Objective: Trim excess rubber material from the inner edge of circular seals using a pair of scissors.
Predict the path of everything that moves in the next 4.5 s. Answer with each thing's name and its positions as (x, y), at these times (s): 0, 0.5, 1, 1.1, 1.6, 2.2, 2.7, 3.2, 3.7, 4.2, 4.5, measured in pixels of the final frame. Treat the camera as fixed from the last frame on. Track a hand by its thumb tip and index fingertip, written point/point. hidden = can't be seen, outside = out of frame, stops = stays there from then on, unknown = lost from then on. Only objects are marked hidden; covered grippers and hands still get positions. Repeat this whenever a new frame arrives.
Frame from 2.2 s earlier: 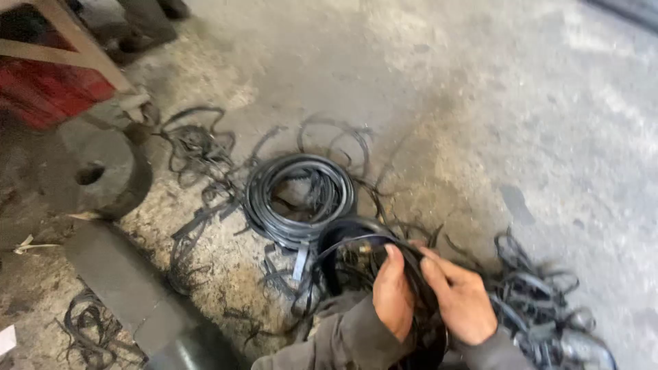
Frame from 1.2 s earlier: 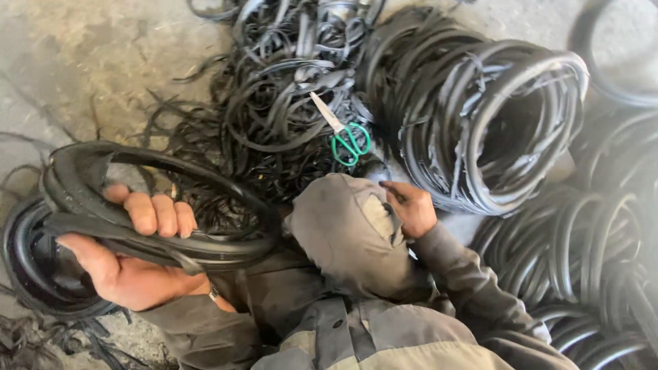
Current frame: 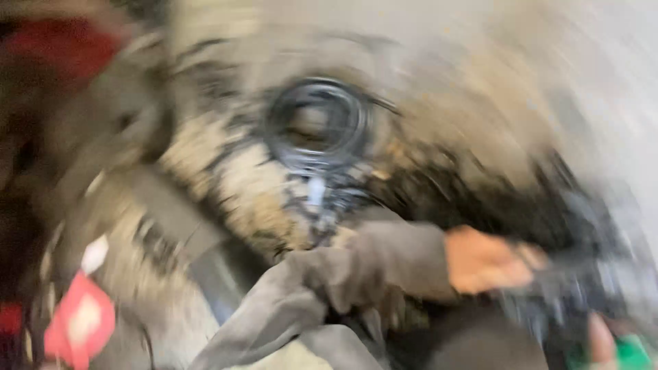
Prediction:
black rubber ring seal: (550, 288) (474, 236) (556, 233) (573, 232) (611, 305) (619, 312) (487, 323) (481, 291) (458, 257) (469, 263) (464, 263)
green-handled scissors: (622, 351) (655, 363) outside outside outside outside outside outside outside outside (516, 368)
left hand: (523, 276)/(523, 277) (484, 225)/(476, 226) (387, 157)/(396, 149) (400, 164)/(408, 156) (382, 200)/(385, 192) (243, 229)/(238, 227) (432, 257)/(464, 300) (472, 261)/(508, 273) (445, 231)/(496, 248) (464, 240)/(511, 261) (461, 240)/(506, 257)

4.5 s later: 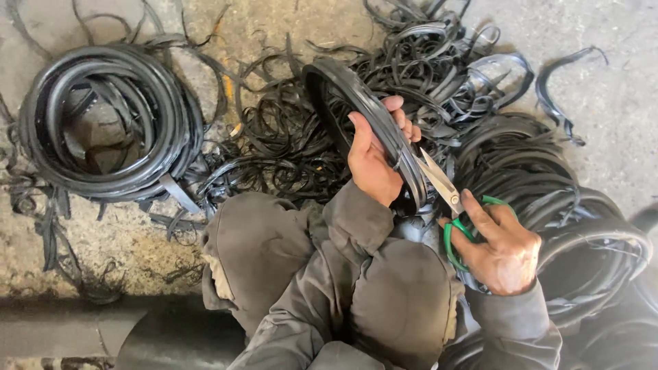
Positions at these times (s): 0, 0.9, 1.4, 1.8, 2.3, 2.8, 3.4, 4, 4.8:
green-handled scissors: (456, 206) (440, 200) (438, 202) (437, 200) stops
left hand: (347, 114)/(396, 101) (340, 120)/(388, 99) (344, 120)/(393, 103) (348, 121)/(397, 107) (355, 122)/(403, 111) (360, 123)/(406, 116) (370, 127)/(405, 115) (344, 125)/(384, 122) (353, 125)/(395, 122)
right hand: (446, 222)/(467, 189) (432, 221)/(433, 213) (429, 225)/(429, 220) (430, 221)/(428, 217) (437, 225)/(430, 218) (439, 224)/(430, 216) (433, 213)/(435, 188) (435, 218)/(447, 184) (428, 218)/(435, 194)

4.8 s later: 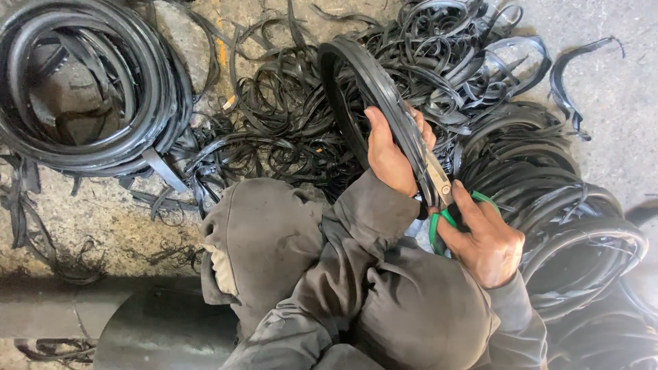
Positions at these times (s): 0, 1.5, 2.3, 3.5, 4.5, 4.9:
green-handled scissors: (446, 195) (457, 197) (456, 191) (461, 205) (454, 199) (453, 197)
left hand: (362, 112)/(408, 112) (388, 122)/(406, 109) (391, 123)/(414, 113) (351, 115)/(403, 107) (365, 116)/(414, 115) (372, 119)/(418, 122)
right hand: (434, 218)/(445, 194) (448, 217)/(469, 179) (445, 217)/(452, 196) (446, 223)/(472, 187) (440, 218)/(465, 183) (443, 218)/(466, 182)

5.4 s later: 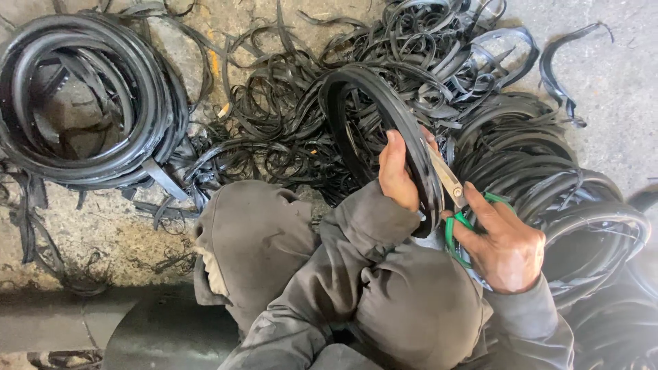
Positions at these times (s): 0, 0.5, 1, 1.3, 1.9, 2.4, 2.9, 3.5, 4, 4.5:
black rubber ring seal: (380, 149) (373, 151) (368, 138) (368, 137) (367, 133) (366, 137) (369, 138) (374, 143) (385, 146) (389, 144)
green-handled scissors: (459, 197) (458, 215) (449, 202) (448, 202) (443, 198) (442, 197) (443, 193) (446, 182) (455, 204) (504, 190)
left hand: (386, 132)/(425, 134) (327, 123)/(377, 112) (326, 120)/(373, 107) (333, 120)/(379, 111) (339, 121)/(385, 114) (345, 120)/(391, 118) (354, 122)/(398, 119) (376, 128)/(409, 128) (388, 133)/(416, 123) (391, 133)/(414, 124)
right hand: (446, 222)/(454, 203) (450, 235)/(467, 201) (442, 220)/(460, 187) (438, 220)/(457, 185) (434, 221)/(452, 183) (435, 221)/(452, 183) (434, 215)/(453, 180) (434, 206)/(449, 177) (473, 228)/(442, 200) (470, 205)/(501, 172)

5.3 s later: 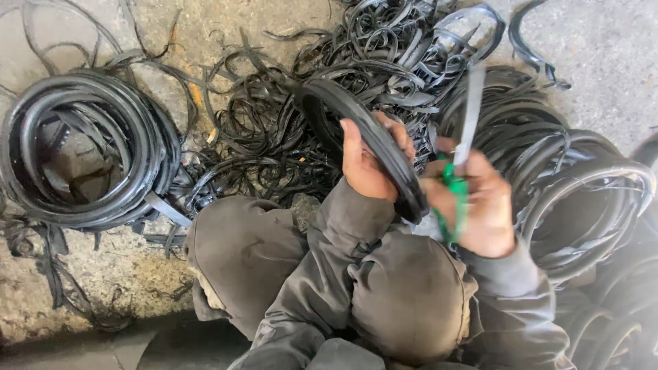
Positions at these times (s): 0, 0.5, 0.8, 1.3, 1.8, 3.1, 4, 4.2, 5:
black rubber ring seal: (364, 147) (361, 149) (363, 138) (355, 129) (353, 127) (355, 121) (356, 121) (358, 122) (364, 123)
green-handled scissors: (460, 164) (572, 205) (610, 218) (455, 190) (449, 189) (442, 180) stops
left hand: (340, 122)/(383, 123) (313, 125)/(362, 113) (337, 119)/(374, 106) (322, 113)/(371, 92) (320, 114)/(360, 95) (342, 116)/(386, 104) (349, 114)/(391, 105) (350, 115)/(391, 105) (356, 121)/(398, 111)

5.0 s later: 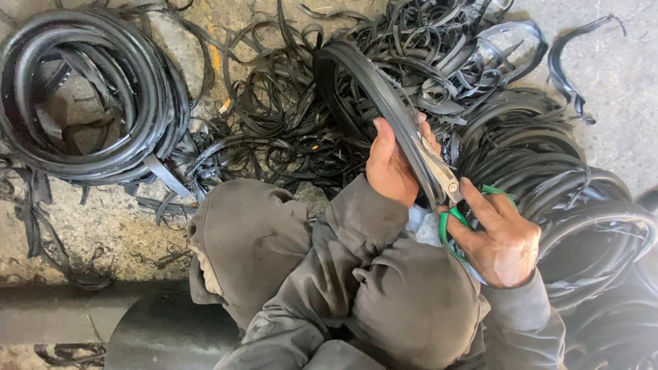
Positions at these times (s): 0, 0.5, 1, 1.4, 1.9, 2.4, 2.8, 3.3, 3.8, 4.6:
black rubber ring seal: (380, 125) (380, 123) (371, 132) (373, 133) (380, 133) (383, 137) (381, 134) (380, 135) (385, 132) (357, 124)
green-handled scissors: (454, 193) (455, 192) (454, 198) (451, 197) (453, 197) (484, 182) (464, 201) (458, 200) (460, 196) (453, 200)
left hand: (373, 122)/(418, 117) (375, 120)/(412, 116) (329, 119)/(379, 108) (336, 120)/(385, 112) (346, 121)/(395, 118) (352, 121)/(401, 119) (359, 124)/(408, 123) (363, 127)/(410, 125) (372, 123)/(416, 124) (319, 109)/(374, 101)
right hand: (443, 215)/(463, 181) (445, 215)/(466, 181) (452, 222)/(466, 184) (452, 222)/(464, 184) (451, 221)/(464, 185) (477, 195)/(492, 169) (456, 223)/(476, 189) (453, 224)/(469, 187) (452, 218)/(472, 184) (451, 218)/(465, 185)

